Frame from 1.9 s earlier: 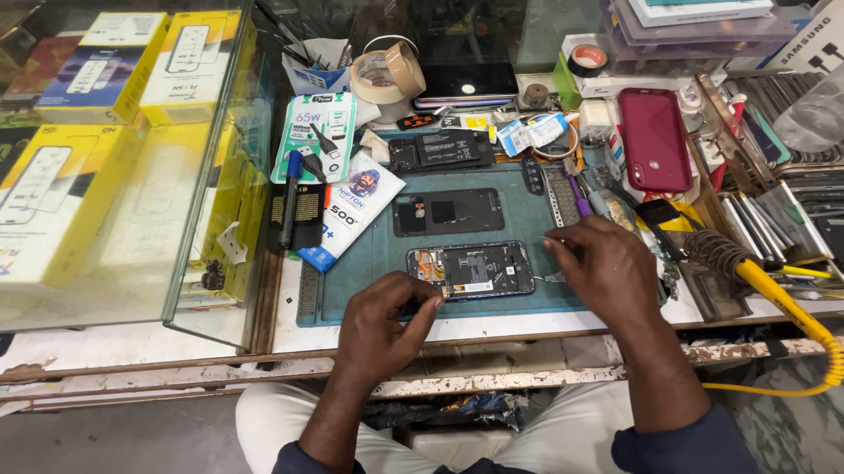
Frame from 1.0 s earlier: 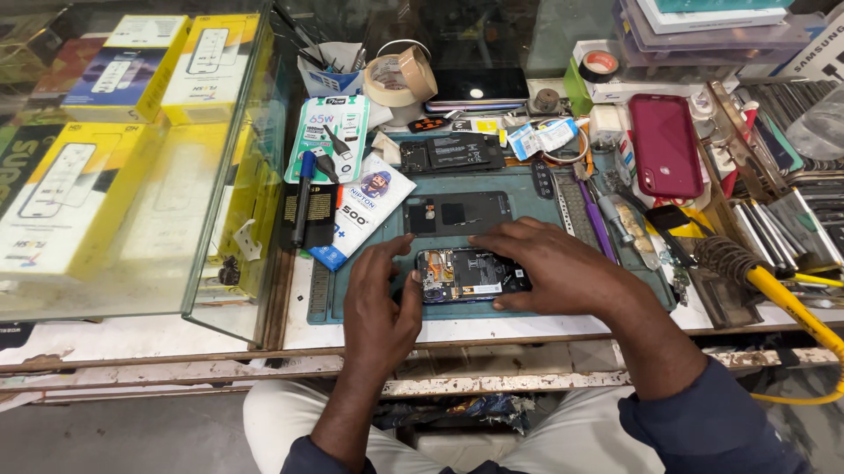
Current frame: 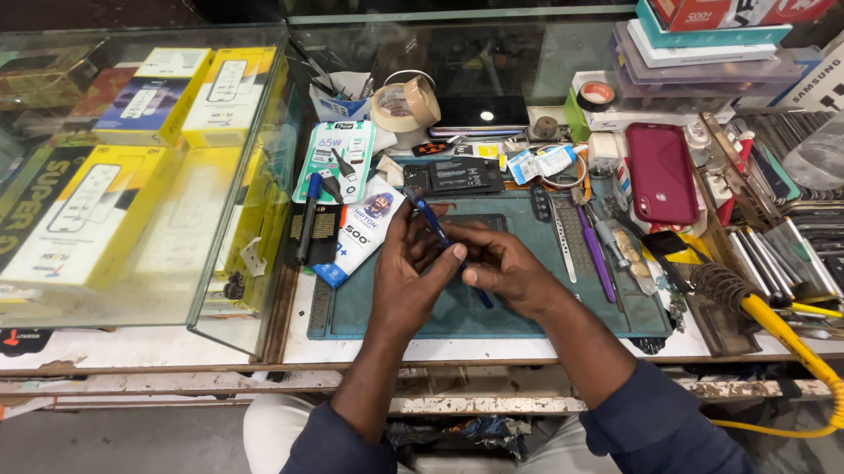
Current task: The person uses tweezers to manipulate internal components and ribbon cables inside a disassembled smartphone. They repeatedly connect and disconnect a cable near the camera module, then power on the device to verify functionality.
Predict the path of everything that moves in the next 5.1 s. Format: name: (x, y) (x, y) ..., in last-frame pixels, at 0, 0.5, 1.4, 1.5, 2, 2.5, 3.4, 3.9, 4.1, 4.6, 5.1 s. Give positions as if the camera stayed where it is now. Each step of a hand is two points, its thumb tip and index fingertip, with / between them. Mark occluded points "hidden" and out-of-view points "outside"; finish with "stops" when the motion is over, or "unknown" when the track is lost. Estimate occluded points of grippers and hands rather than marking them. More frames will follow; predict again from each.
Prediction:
blue smartphone with back cover removed: (450, 248) (463, 208) (474, 224) (474, 223) (470, 224) (465, 224) (470, 225) (469, 225) (468, 225) (464, 225) (455, 227)
left hand: (460, 251)/(424, 197) (468, 248)/(420, 182) (490, 312)/(426, 199) (488, 311)/(428, 197) (473, 292)/(421, 196) (460, 280)/(419, 194) (459, 287)/(424, 197) stops
right hand: (472, 274)/(439, 231) (507, 216)/(464, 218) (494, 231)/(469, 231) (511, 215)/(471, 229) (498, 231)/(469, 222) (488, 248)/(464, 231) (474, 247)/(467, 235) (475, 247)/(467, 236) (483, 242)/(466, 233) (496, 248)/(465, 226) (477, 279)/(461, 231)

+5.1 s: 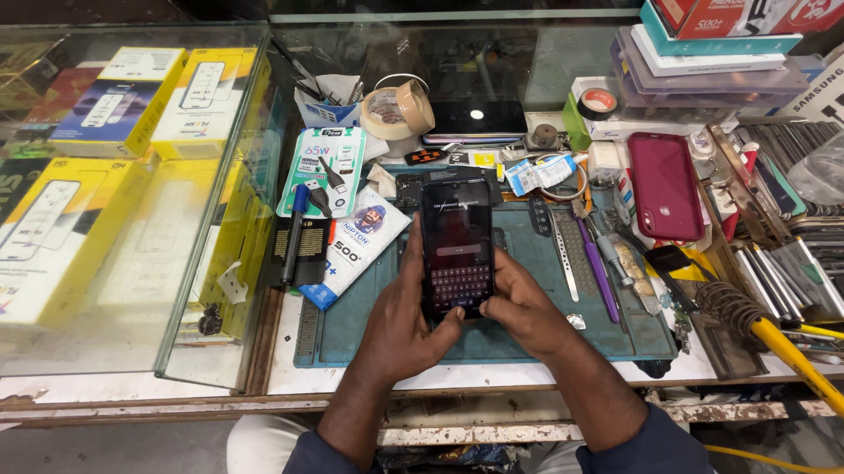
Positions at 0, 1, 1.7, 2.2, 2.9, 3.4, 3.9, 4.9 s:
blue smartphone with back cover removed: (458, 250) (466, 249) (467, 249) (464, 248) (465, 249) (466, 250) (464, 255) (448, 268)
left hand: (456, 315)/(410, 214) (457, 314)/(416, 218) (453, 306)/(420, 219) (474, 315)/(416, 216) (471, 315)/(416, 216) (468, 313)/(417, 217) (450, 291)/(418, 231) (409, 260)/(405, 237)
right hand: (480, 304)/(463, 251) (493, 289)/(465, 247) (494, 277)/(466, 253) (493, 277)/(466, 247) (494, 279)/(465, 245) (493, 277)/(463, 246) (489, 275)/(462, 257) (481, 272)/(449, 264)

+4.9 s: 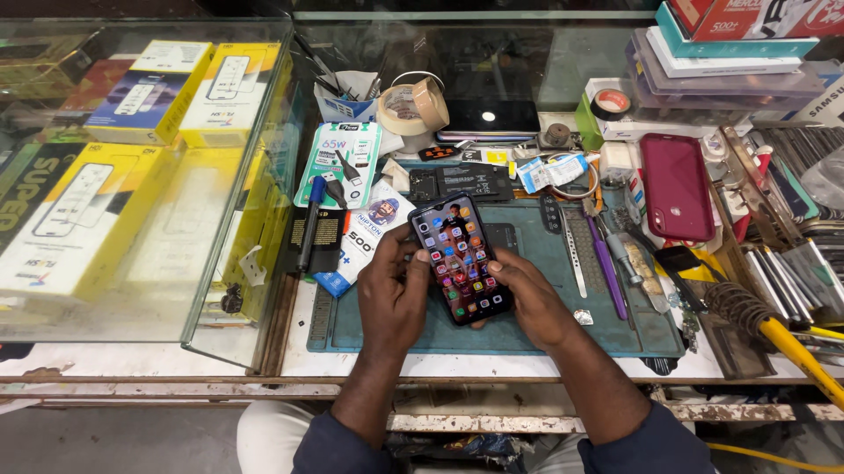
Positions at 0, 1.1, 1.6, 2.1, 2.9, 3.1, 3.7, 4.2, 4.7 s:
blue smartphone with back cover removed: (460, 259) (478, 239) (481, 239) (484, 240) (482, 240) (479, 240) (480, 240) (485, 250) (479, 324)
left hand: (423, 250)/(419, 227) (468, 304)/(440, 217) (467, 308)/(442, 218) (470, 308)/(443, 221) (468, 306)/(444, 219) (466, 307)/(442, 221) (466, 301)/(440, 224) (433, 292)/(433, 228) (404, 312)/(419, 302)
right hand: (493, 264)/(462, 257) (506, 261)/(477, 238) (507, 259)/(480, 240) (505, 257)/(481, 243) (508, 262)/(481, 244) (509, 260)/(482, 243) (526, 247)/(483, 239) (512, 263)/(500, 261) (522, 352)/(509, 318)

